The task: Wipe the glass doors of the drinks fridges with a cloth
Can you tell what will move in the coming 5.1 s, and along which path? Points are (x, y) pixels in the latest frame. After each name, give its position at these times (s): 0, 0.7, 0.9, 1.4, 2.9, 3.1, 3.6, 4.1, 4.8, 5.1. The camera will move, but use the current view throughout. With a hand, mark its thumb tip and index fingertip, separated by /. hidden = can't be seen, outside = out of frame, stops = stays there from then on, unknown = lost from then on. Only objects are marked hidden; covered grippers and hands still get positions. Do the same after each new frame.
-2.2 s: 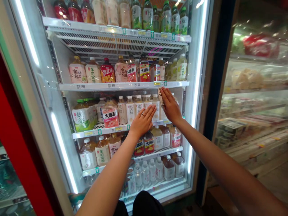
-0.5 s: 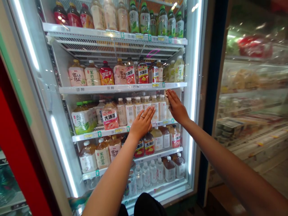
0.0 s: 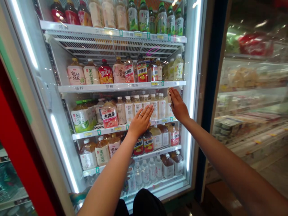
small beige cloth: (170, 95) (170, 96) (176, 93) (177, 95) (183, 95) (186, 94) (188, 96) (191, 96) (199, 96) (197, 97)
left hand: (148, 120)/(153, 108) (158, 121)/(167, 110) (161, 119)/(169, 109) (161, 119)/(168, 109) (161, 120)/(168, 110) (161, 120)/(168, 109) (161, 119)/(168, 110) (170, 118)/(178, 107) (177, 116)/(185, 106) (178, 116)/(185, 106)
right hand: (172, 103)/(169, 88) (175, 103)/(170, 89) (177, 101)/(176, 86) (179, 104)/(177, 88) (184, 101)/(182, 88) (186, 100)/(186, 86) (189, 102)/(189, 87) (190, 100)/(193, 87) (198, 100)/(201, 87) (198, 101)/(198, 88)

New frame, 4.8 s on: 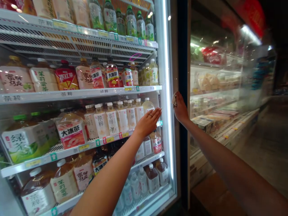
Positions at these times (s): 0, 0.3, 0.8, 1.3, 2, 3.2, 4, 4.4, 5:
small beige cloth: (175, 101) (173, 102) (175, 103) (175, 106) (172, 108) (168, 109) (163, 110) (161, 110) (158, 108)
left hand: (155, 123)/(161, 113) (155, 124)/(161, 113) (155, 123)/(161, 112) (155, 123)/(161, 112) (155, 123)/(162, 112) (155, 123)/(162, 113) (148, 128)/(155, 121) (141, 131)/(150, 124) (127, 137)/(138, 129)
right hand: (174, 105)/(175, 92) (174, 106)/(173, 93) (175, 108)/(174, 95) (175, 110)/(174, 98) (173, 112)/(172, 100) (169, 115)/(168, 101) (166, 116)/(163, 100) (164, 117)/(160, 101) (154, 113)/(158, 99)

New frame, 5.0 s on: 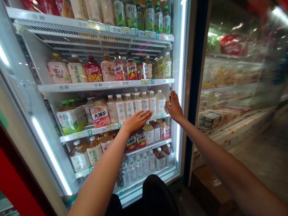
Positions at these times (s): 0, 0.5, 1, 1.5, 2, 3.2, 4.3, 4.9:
small beige cloth: (171, 99) (166, 100) (169, 102) (166, 103) (162, 104) (158, 104) (154, 107) (157, 107)
left hand: (143, 122)/(152, 116) (144, 121)/(152, 116) (144, 121)/(152, 115) (144, 122)/(153, 116) (143, 121)/(153, 116) (142, 119)/(147, 107) (128, 122)/(130, 111) (128, 122)/(130, 111)
right hand: (166, 104)/(171, 91) (166, 104)/(168, 91) (167, 106)/(171, 95) (165, 104)/(169, 94) (161, 106)/(162, 95) (157, 107)/(159, 96) (148, 110)/(152, 99) (150, 110)/(156, 100)

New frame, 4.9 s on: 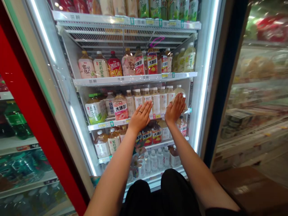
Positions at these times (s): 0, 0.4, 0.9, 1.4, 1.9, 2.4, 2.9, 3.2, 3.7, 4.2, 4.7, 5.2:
small beige cloth: (179, 101) (177, 101) (175, 99) (171, 98) (168, 100) (166, 103) (165, 103) (164, 106) (159, 106) stops
left hand: (148, 116)/(152, 104) (148, 116)/(152, 104) (147, 116)/(152, 104) (148, 116)/(153, 104) (148, 116)/(153, 104) (148, 117)/(153, 105) (146, 118)/(152, 105) (133, 118)/(139, 105) (133, 120)/(136, 108) stops
right hand: (170, 105)/(178, 94) (169, 105)/(176, 93) (175, 106)/(174, 91) (171, 107)/(171, 91) (168, 110)/(165, 94) (167, 112)/(160, 97) (165, 113)/(158, 98) (163, 114)/(157, 100) (154, 112)/(151, 99) stops

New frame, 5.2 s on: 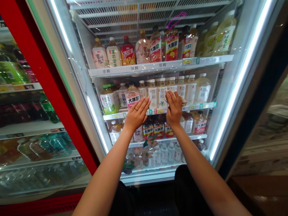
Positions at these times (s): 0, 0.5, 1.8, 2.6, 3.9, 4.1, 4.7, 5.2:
small beige cloth: (176, 100) (175, 99) (170, 98) (159, 94) (156, 92) (150, 95) (148, 94) (144, 94)
left hand: (145, 112)/(150, 101) (145, 112)/(151, 101) (134, 116)/(139, 105) (137, 109)/(141, 97) (131, 115)/(136, 106) stops
right hand: (170, 105)/(166, 91) (170, 106)/(164, 92) (167, 106)/(159, 93) (158, 103)/(148, 90) (154, 103)/(141, 91) (148, 104)/(134, 95) (146, 103)/(132, 96) (143, 103)/(128, 95)

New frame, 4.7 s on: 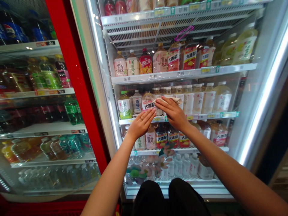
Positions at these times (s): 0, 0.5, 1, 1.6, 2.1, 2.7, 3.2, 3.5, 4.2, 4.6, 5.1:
small beige cloth: (169, 101) (164, 101) (163, 99) (166, 101) (159, 103) (151, 104) (148, 104) (150, 102) (140, 107) (134, 103) (132, 103)
left hand: (149, 122)/(156, 113) (149, 123)/(156, 113) (148, 122)/(156, 114) (146, 127)/(151, 117) (129, 124)/(132, 113) (130, 125)/(132, 114) (130, 125)/(132, 115) (126, 126)/(129, 114) (121, 129)/(122, 119) stops
right hand: (166, 110)/(153, 102) (162, 110)/(149, 102) (161, 107)/(148, 99) (164, 110)/(152, 101) (157, 112)/(147, 101) (149, 114)/(136, 104) (145, 113)/(133, 103) (148, 111)/(136, 100) (137, 116)/(122, 106) (133, 112)/(116, 105) (130, 112)/(113, 106)

